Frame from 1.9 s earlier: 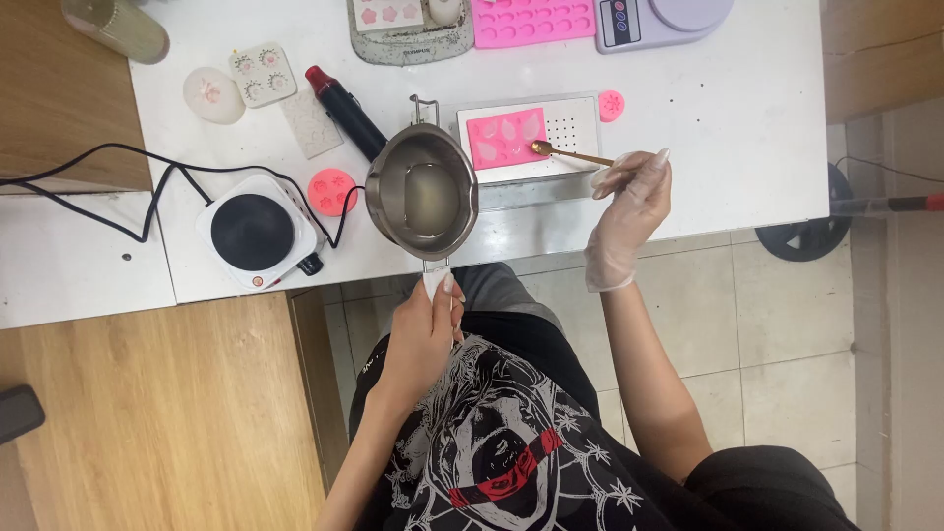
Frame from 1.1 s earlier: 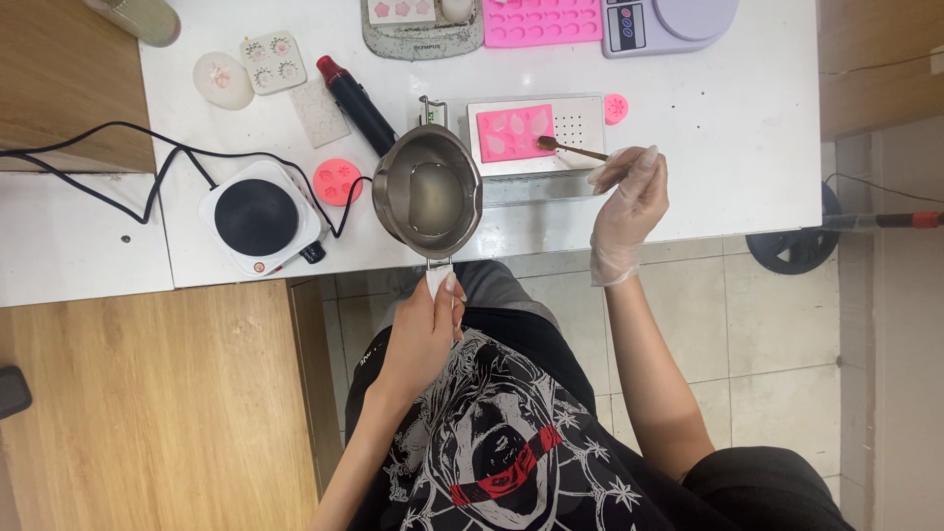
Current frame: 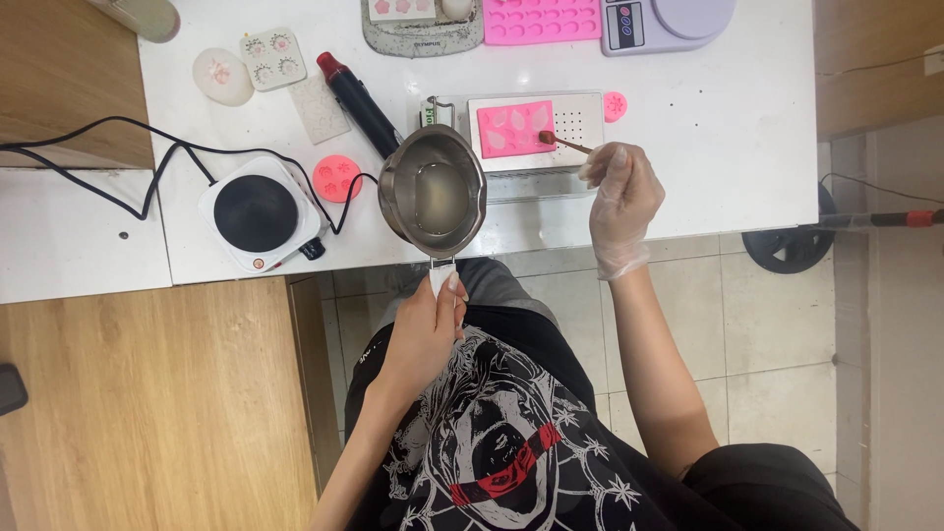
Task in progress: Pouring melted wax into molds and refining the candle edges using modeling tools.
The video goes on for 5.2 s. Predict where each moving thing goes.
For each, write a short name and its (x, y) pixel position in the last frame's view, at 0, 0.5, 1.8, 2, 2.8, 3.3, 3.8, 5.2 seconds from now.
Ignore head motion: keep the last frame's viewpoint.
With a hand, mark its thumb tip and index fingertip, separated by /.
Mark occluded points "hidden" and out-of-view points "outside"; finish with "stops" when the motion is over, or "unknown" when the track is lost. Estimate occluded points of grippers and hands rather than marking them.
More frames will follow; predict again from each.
steel melting pot: (432, 192) (427, 187) (426, 190) (426, 191) (426, 190) (438, 192) (471, 186) (470, 186)
small gold spoon: (575, 146) (572, 150) (568, 138) (568, 139) (566, 135) (579, 153) (552, 199) (600, 145)
left hand: (452, 278)/(459, 300) (449, 274)/(456, 299) (448, 278)/(456, 299) (448, 277)/(456, 300) (449, 276)/(456, 301) (456, 277)/(464, 302) (485, 275)/(487, 300) (485, 273)/(487, 296)
right hand: (624, 147)/(598, 159) (614, 148)/(591, 163) (600, 123)/(589, 145) (598, 124)/(589, 146) (593, 126)/(586, 143) (676, 155)/(630, 165) (623, 203)/(589, 210) (680, 151)/(639, 159)

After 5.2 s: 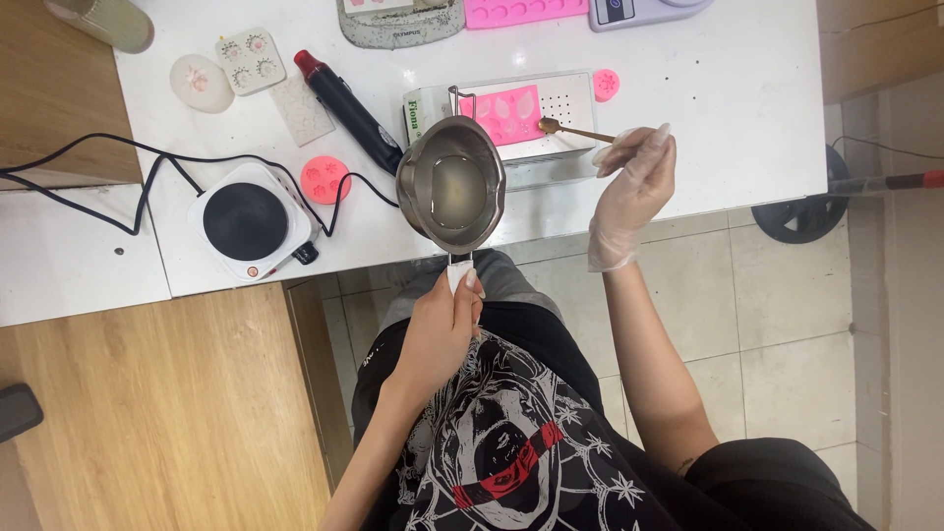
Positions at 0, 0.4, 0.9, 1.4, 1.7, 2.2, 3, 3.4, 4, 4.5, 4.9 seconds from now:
small gold spoon: (584, 133) (575, 133) (572, 135) (568, 137) (584, 143) (529, 188) (583, 145) (575, 136) (567, 135) stops
right hand: (668, 135)/(626, 145) (630, 136)/(600, 150) (620, 138)/(594, 149) (612, 136)/(589, 148) (666, 155)/(625, 162) (593, 192)/(565, 199) (687, 148)/(640, 160) (625, 135)/(599, 150) (611, 136)/(588, 147) (608, 136)/(587, 150) (602, 136)/(583, 150)

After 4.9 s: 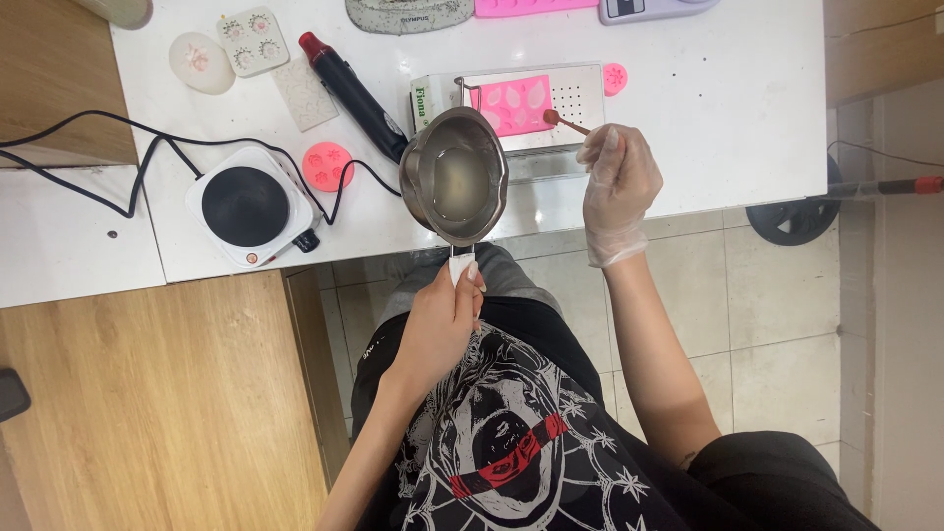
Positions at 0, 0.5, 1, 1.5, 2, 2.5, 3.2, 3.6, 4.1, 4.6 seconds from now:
small gold spoon: (577, 127) (586, 123) (581, 122) (582, 123) (594, 121) (535, 184) (524, 184) (529, 180) (575, 127) (568, 120)
right hand: (614, 128)/(594, 143) (624, 126)/(602, 138) (620, 122)/(597, 137) (616, 123)/(597, 137) (640, 129)/(610, 140) (621, 192)/(586, 196) (598, 179)/(563, 191) (617, 159)/(576, 180) (674, 120)/(629, 135) (657, 115)/(617, 127)

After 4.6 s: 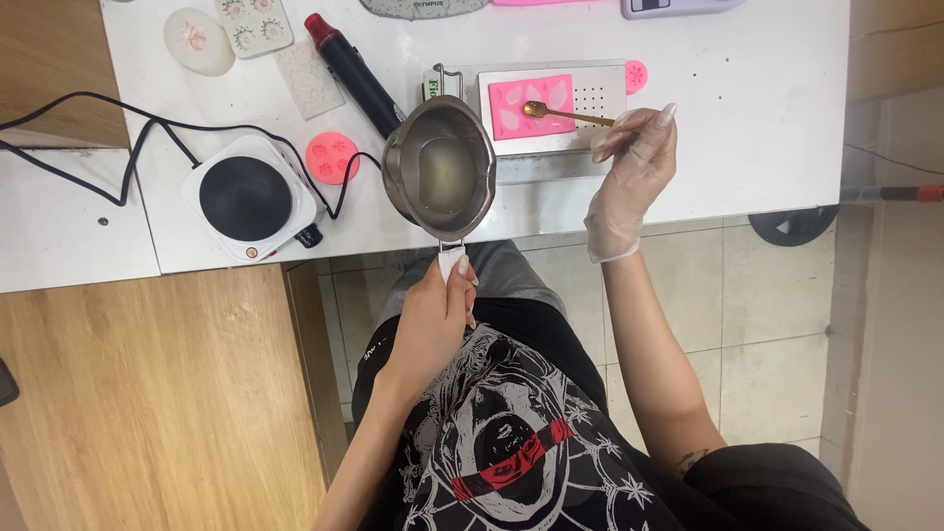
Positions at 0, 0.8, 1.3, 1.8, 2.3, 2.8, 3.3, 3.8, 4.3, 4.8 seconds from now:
small gold spoon: (578, 117) (575, 116) (583, 115) (573, 127) (567, 129) (562, 132) stops
right hand: (672, 116)/(629, 127) (664, 116)/(620, 126) (686, 111)/(640, 126) (663, 125)/(621, 139) (639, 132)/(604, 144) (616, 141)/(588, 151) (609, 139)/(586, 152) (600, 141)/(581, 153) (600, 141)/(581, 152) (592, 143)/(576, 151)

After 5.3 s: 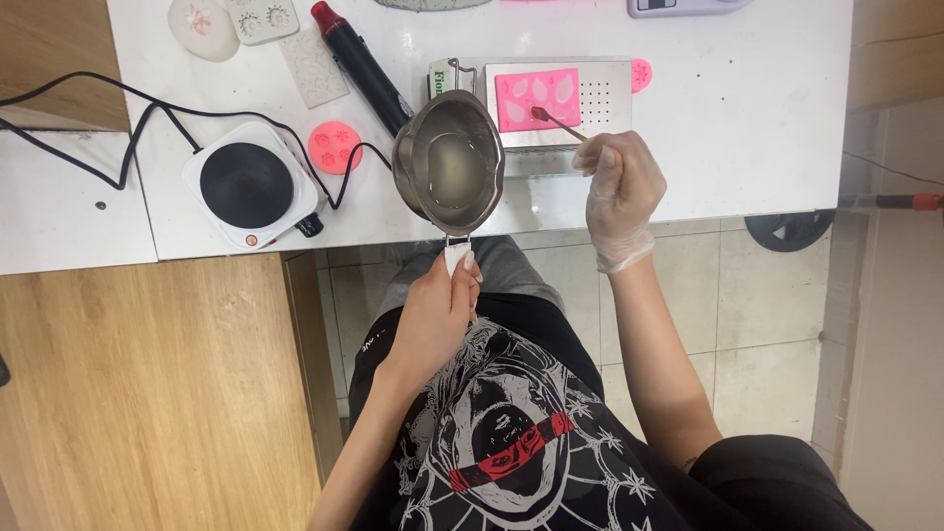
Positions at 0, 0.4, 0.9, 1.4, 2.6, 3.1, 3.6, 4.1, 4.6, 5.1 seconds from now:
small gold spoon: (568, 128) (567, 130) (578, 126) (570, 117) (566, 121) (559, 117) (567, 115) (566, 113) (549, 163) (523, 170)
right hand: (606, 141)/(590, 151) (605, 142)/(585, 152) (626, 140)/(603, 148) (606, 131)/(588, 140) (600, 135)/(584, 144) (591, 131)/(578, 140) (603, 136)/(586, 138) (603, 133)/(586, 139) (627, 179)/(588, 182) (591, 177)/(558, 181)

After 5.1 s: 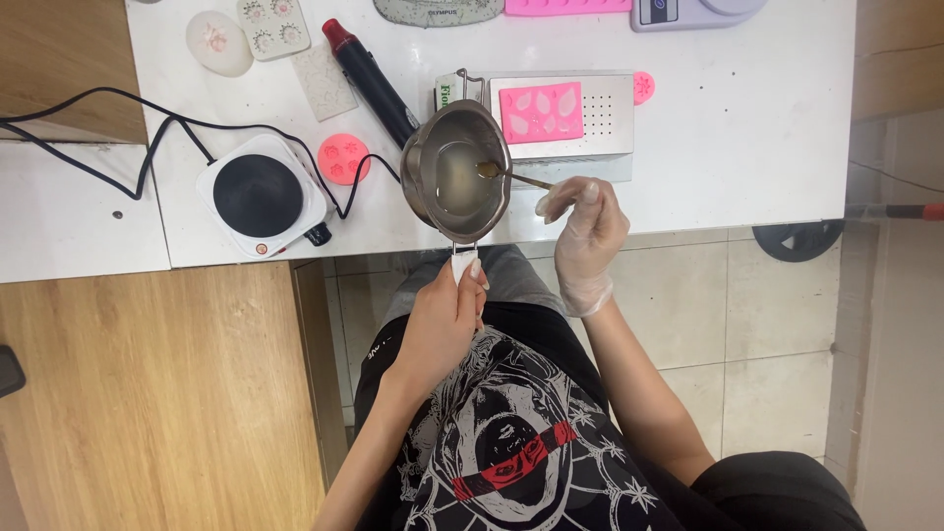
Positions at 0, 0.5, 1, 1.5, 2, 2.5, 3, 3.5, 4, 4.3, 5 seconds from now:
small gold spoon: (527, 180) (524, 182) (568, 145) (561, 143) (552, 146) (540, 150) stops
right hand: (593, 187)/(561, 191) (608, 174)/(570, 190) (670, 145)/(623, 159) (644, 143)/(605, 159) (607, 149)/(580, 165) (556, 159)/(553, 169) (562, 155)/(554, 166) (560, 152)/(553, 165) (557, 150)/(554, 163) (547, 152)/(550, 168) (543, 153)/(549, 167)

